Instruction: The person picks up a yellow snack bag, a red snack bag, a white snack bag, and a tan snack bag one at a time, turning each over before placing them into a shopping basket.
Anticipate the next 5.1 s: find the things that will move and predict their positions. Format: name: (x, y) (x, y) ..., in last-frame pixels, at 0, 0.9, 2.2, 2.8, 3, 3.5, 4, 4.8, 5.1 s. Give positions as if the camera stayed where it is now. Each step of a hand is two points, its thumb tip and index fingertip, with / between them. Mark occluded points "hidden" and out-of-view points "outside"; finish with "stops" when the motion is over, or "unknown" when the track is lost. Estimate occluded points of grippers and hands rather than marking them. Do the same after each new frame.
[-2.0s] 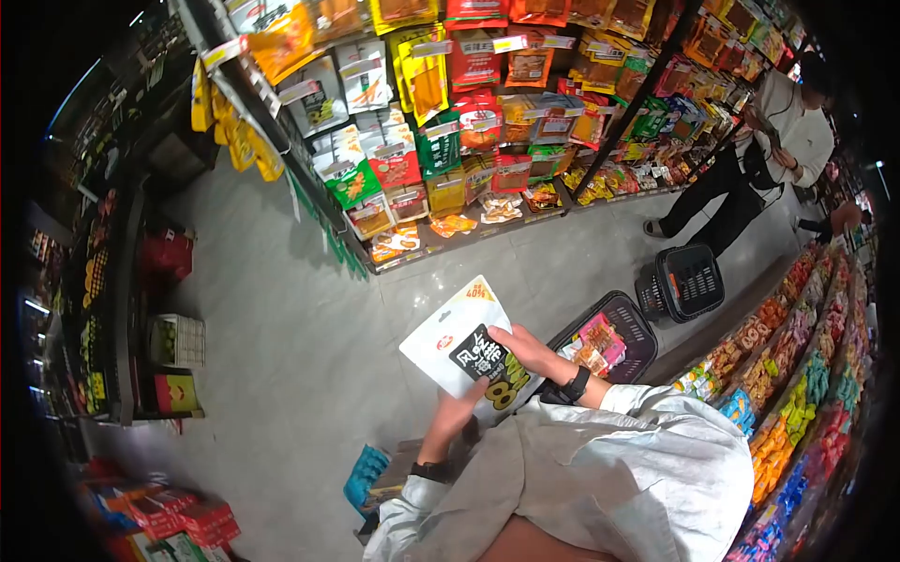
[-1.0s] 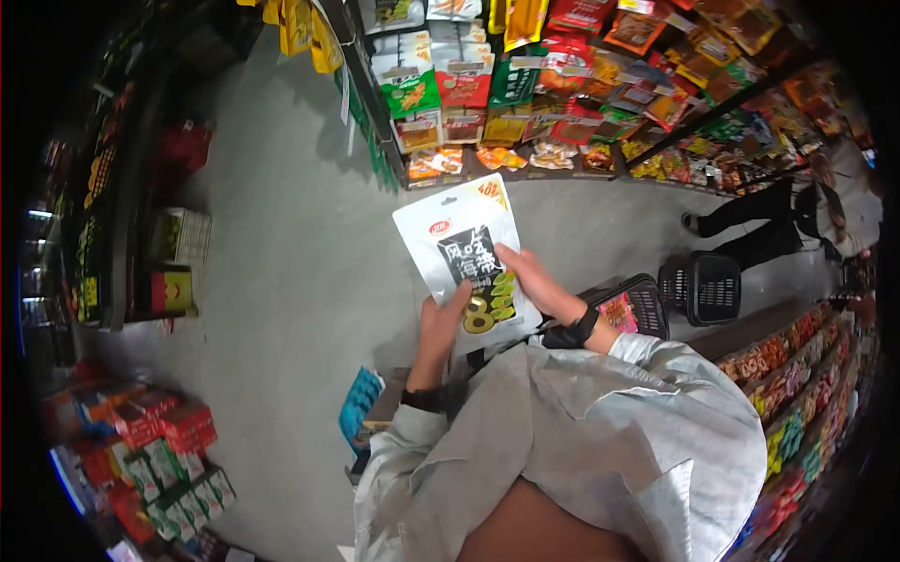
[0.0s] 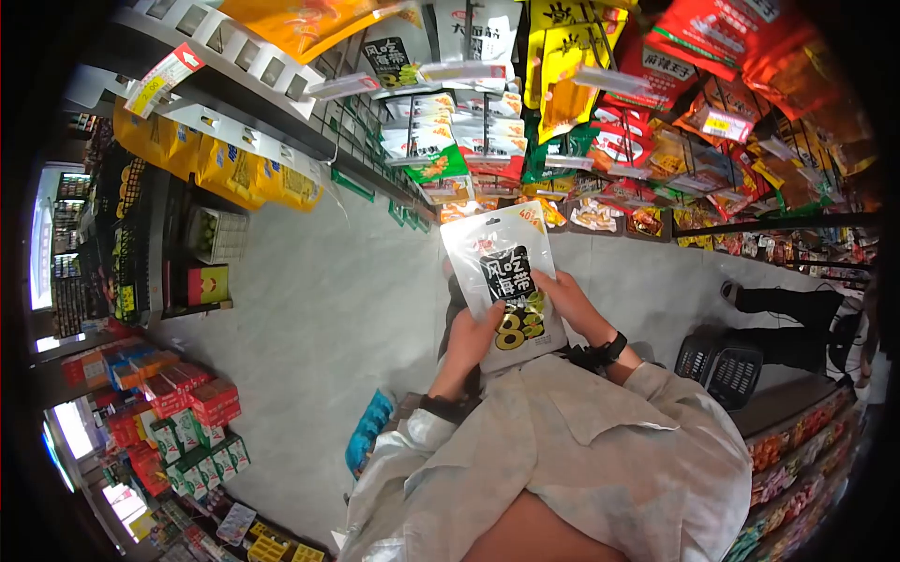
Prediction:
white seaweed snack bag: (508, 284) (389, 145) (408, 71) (394, 68) stops
left hand: (501, 307)/(498, 305) (379, 162)/(378, 154) (380, 74)/(382, 80) (397, 166)/(400, 165) (392, 218)/(396, 220) (415, 412)/(409, 404) (427, 327)/(425, 326) (339, 380)/(343, 384) (369, 383)/(371, 386)
right hand: (535, 274)/(524, 281) (414, 144)/(415, 145) (461, 116)/(459, 107) (500, 235)/(495, 233) (538, 253)/(531, 251) (578, 389)/(579, 393) (561, 363)/(558, 362) (502, 444)/(503, 441) (504, 450)/(507, 449)

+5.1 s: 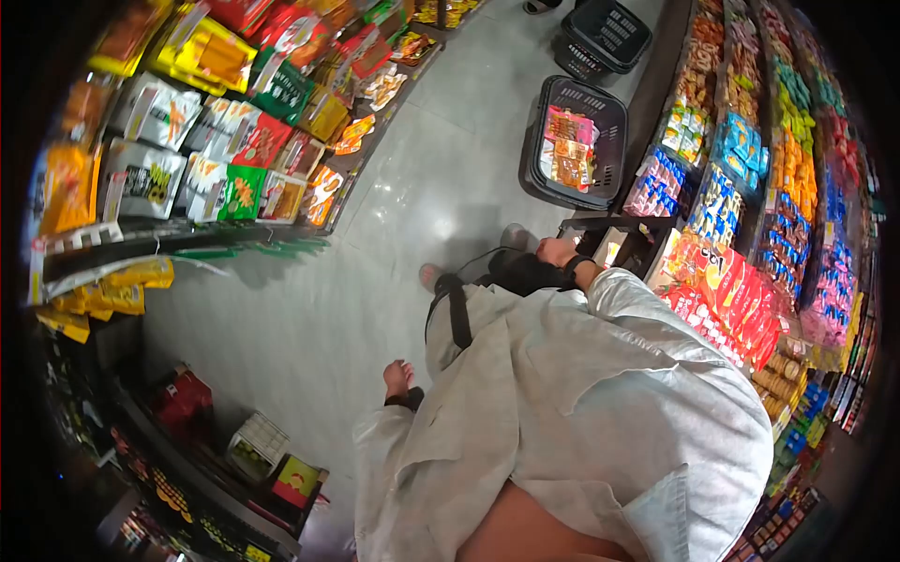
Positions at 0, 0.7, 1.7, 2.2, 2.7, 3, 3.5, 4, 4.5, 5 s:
tan snack bag of orange strips: (568, 162) (568, 162) (568, 162) (573, 149) (574, 148) (580, 119) (549, 94) (459, 192) (399, 253) (509, 116)
left hand: (399, 357)/(405, 359) (438, 278)/(439, 282) (438, 314)/(435, 319) (456, 301)/(456, 308) (473, 309)/(473, 315) (470, 295)/(470, 299) (441, 265)/(444, 267) (424, 209)/(415, 195) (399, 296)/(388, 279) (538, 165)/(517, 148)
right hand: (537, 252)/(540, 250) (578, 254)/(580, 264) (554, 190)/(553, 197) (559, 137)/(561, 139) (566, 146)/(570, 151) (585, 124)/(587, 127) (558, 94)/(557, 102) (489, 202)/(508, 202) (452, 269)/(423, 249) (561, 134)/(541, 131)

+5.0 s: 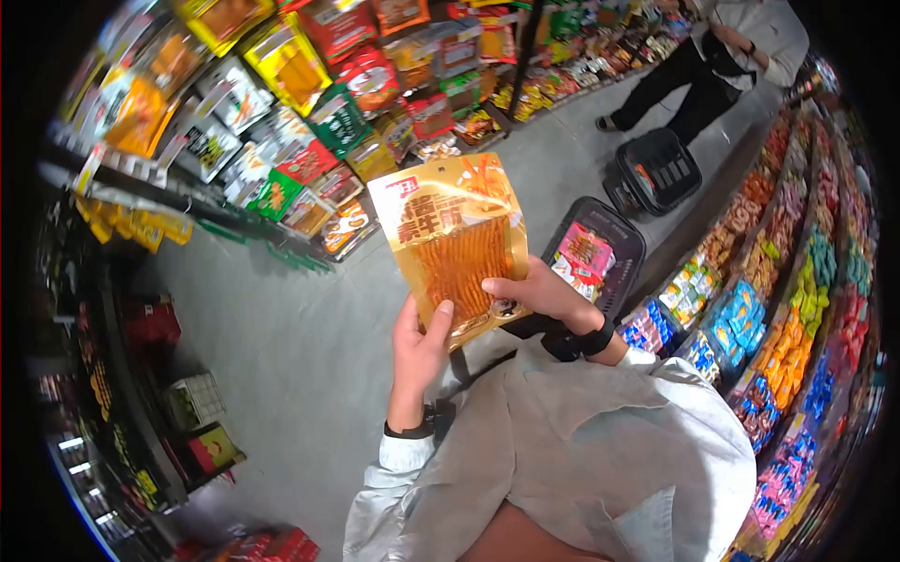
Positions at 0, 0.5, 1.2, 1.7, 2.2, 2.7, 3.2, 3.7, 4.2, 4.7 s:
tan snack bag of orange strips: (454, 250) (586, 219) (540, 244) (369, 321) (255, 365) (179, 285) (176, 226) (195, 210) (192, 284) (233, 349)
left hand: (447, 304)/(442, 282) (553, 277)/(544, 269) (534, 296)/(523, 289) (428, 367)/(412, 352) (281, 397)/(268, 387) (220, 326)/(216, 325) (203, 267)/(201, 261) (205, 250)/(209, 243) (200, 318)/(204, 311) (246, 367)/(248, 353)
right hand: (487, 282)/(478, 272) (583, 250)/(572, 249) (557, 267)/(543, 257) (412, 313)/(402, 314) (289, 345)/(290, 340) (203, 274)/(204, 277) (200, 216)/(201, 215) (223, 218)/(223, 210) (216, 303)/(218, 293) (266, 374)/(267, 352)

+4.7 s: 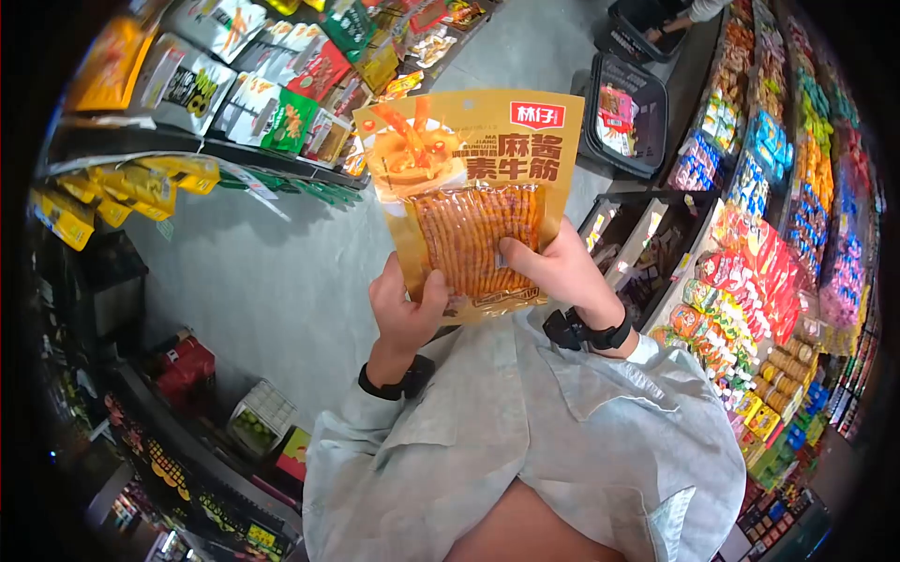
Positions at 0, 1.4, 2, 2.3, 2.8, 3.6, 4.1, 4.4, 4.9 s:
tan snack bag of orange strips: (472, 208) (607, 45) (565, 3) (556, 42) (595, 88) (470, 336) (473, 323) (524, 202) (600, 65)
left hand: (435, 269)/(428, 247) (569, 67)/(554, 64) (594, 69)/(549, 22) (597, 85)/(565, 71) (615, 135)/(591, 114) (504, 374)/(478, 365) (511, 358)/(488, 345) (532, 268)/(524, 244) (605, 91)/(594, 79)
right hand: (502, 246)/(489, 214) (649, 65)/(621, 64) (605, 20)/(580, 25) (627, 72)/(610, 64) (636, 108)/(621, 99) (497, 307)/(479, 301) (498, 289)/(482, 287) (564, 167)/(542, 160) (630, 71)/(619, 74)

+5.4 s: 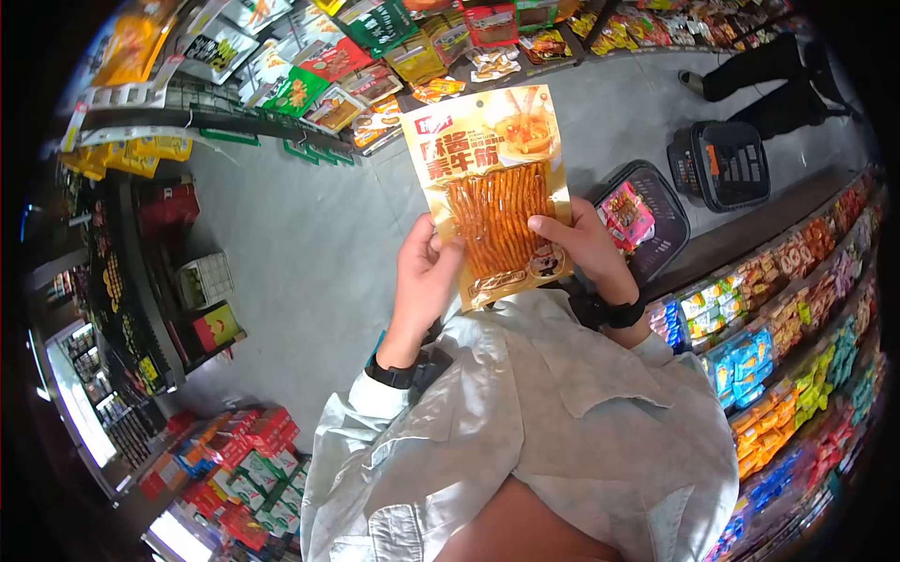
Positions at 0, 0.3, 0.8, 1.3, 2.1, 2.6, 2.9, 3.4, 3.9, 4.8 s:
tan snack bag of orange strips: (492, 197) (524, 202) (448, 201) (306, 294) (295, 325) (347, 293) (428, 226) (501, 155) (416, 119) (318, 127)
left hand: (460, 240)/(462, 220) (494, 239)/(497, 221) (434, 252)/(419, 217) (315, 327)/(295, 307) (300, 350)/(285, 326) (339, 314)/(331, 297) (420, 274)/(410, 257) (498, 234)/(488, 214) (400, 183)/(398, 162) (303, 180)/(318, 170)
right hand: (533, 219)/(527, 214) (559, 224)/(551, 219) (487, 220)/(483, 210) (329, 305)/(329, 291) (309, 336)/(313, 324) (394, 306)/(388, 290) (510, 269)/(494, 248) (577, 225)/(561, 203) (461, 173)/(452, 166) (349, 152)/(353, 151)

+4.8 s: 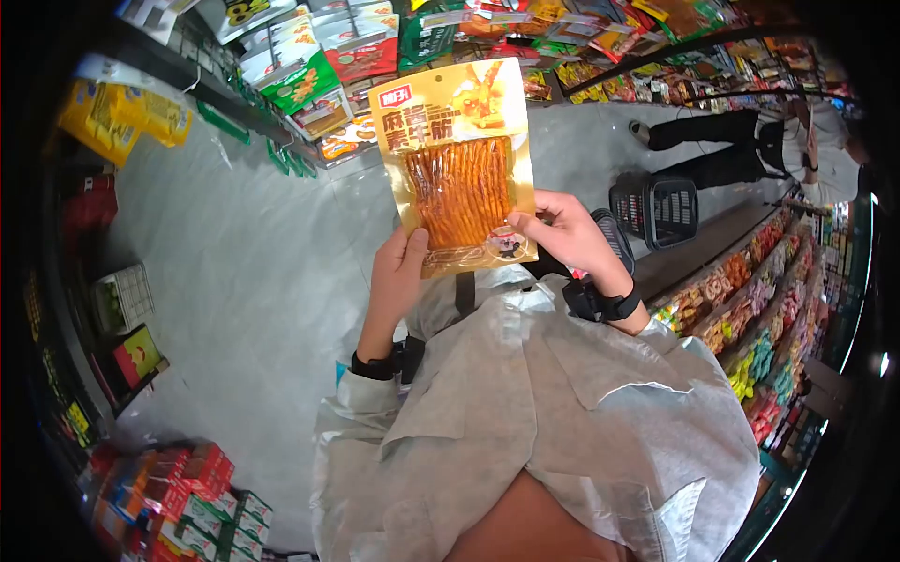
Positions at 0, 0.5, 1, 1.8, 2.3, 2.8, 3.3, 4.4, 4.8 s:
tan snack bag of orange strips: (457, 170) (458, 178) (557, 202) (633, 251) (588, 324) (539, 381) (557, 354) (608, 138) (584, 170)
left hand: (424, 230)/(430, 218) (411, 238)/(412, 220) (500, 228)/(494, 217) (608, 285)/(598, 282) (553, 366)/(546, 354) (502, 414)/(499, 404) (517, 387)/(512, 380) (606, 208)/(600, 192) (577, 253)/(578, 225)
right hand: (517, 222)/(510, 218) (507, 211)/(502, 206) (589, 230)/(579, 224) (658, 233)/(648, 241) (633, 297)/(609, 289) (581, 369)/(564, 359) (600, 349)/(584, 333) (610, 181)/(609, 145) (589, 207)/(567, 168)

